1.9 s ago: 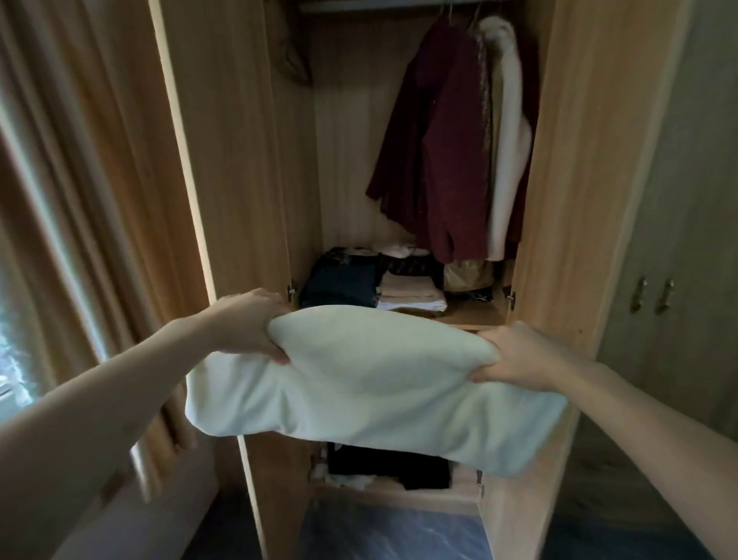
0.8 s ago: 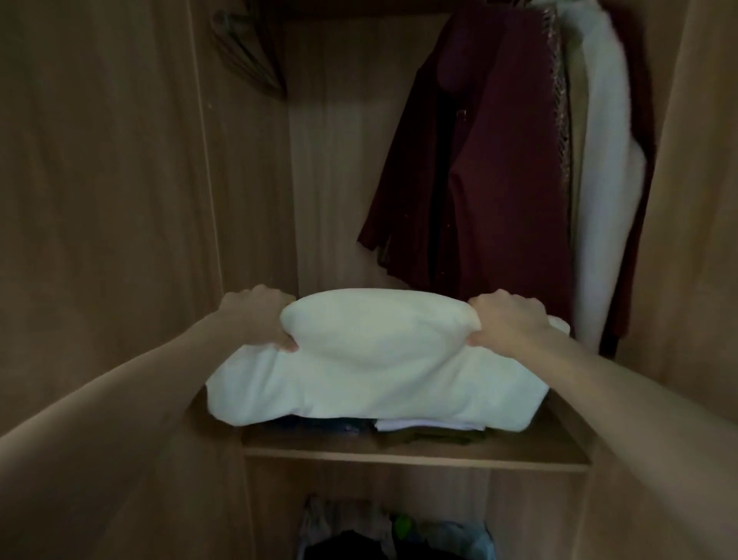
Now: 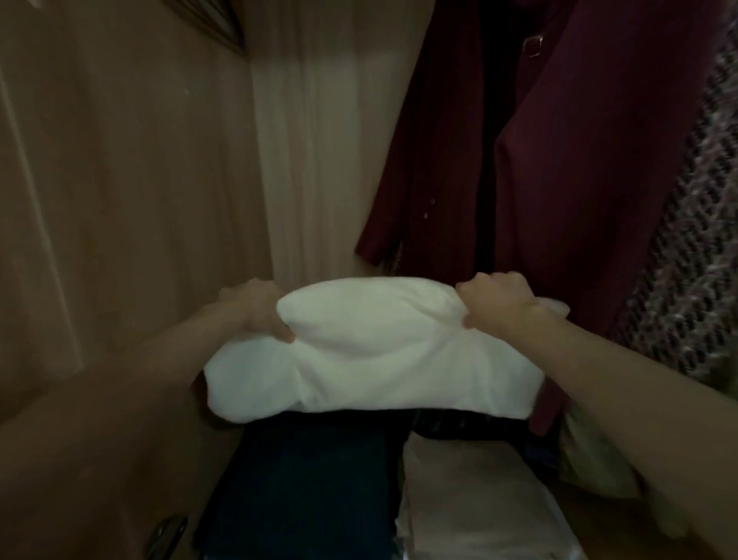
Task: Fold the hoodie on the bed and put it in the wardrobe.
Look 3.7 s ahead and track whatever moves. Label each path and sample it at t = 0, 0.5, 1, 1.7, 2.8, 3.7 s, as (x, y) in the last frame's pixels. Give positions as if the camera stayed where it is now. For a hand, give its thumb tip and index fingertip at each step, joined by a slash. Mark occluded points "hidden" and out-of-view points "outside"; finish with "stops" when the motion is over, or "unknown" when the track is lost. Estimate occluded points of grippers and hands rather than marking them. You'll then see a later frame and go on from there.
folded white hoodie: (375, 346) (372, 346) (373, 362) stops
left hand: (302, 344)/(291, 316) (308, 332)/(305, 316) (335, 344)/(346, 322) (363, 354)/(353, 338) (372, 398)/(363, 362) outside
right hand: (469, 307)/(466, 296) (437, 330)/(438, 314) (428, 337)/(429, 345) (418, 351)/(420, 341) (384, 380)/(395, 351) outside

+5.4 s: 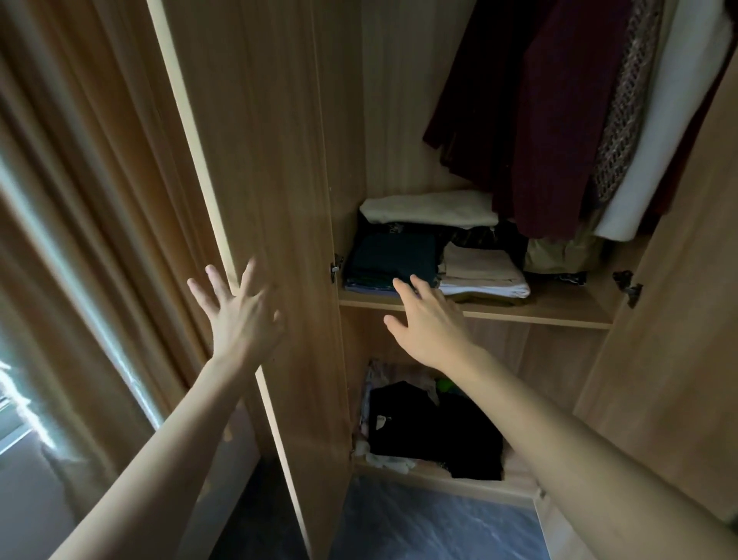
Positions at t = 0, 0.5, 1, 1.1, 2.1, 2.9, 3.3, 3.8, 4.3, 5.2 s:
left wooden wardrobe door: (279, 242) (290, 230) (341, 207) (352, 209) (372, 216) (389, 197) (389, 191) (389, 186) (389, 197) (393, 193)
right wooden wardrobe door: (686, 335) (686, 335) (686, 335) (686, 335) (664, 221) (594, 199) (592, 190) (580, 187) (574, 192) (569, 195)
left hand: (275, 316)/(272, 296) (322, 306)/(316, 299) (397, 276)/(375, 247) (421, 274)/(397, 253) (457, 251)/(444, 259) (445, 241)/(462, 197) (444, 232)/(467, 192) (440, 215)/(468, 184) (457, 232)/(463, 191) (457, 225)/(467, 186)
right hand: (387, 313)/(398, 276) (470, 299)/(480, 263) (727, 320)/outside outside (638, 282)/(667, 265) (513, 237)/(524, 212) (504, 235)/(523, 175) (493, 231)/(512, 171) (488, 227)/(507, 171) (530, 234)/(522, 184)

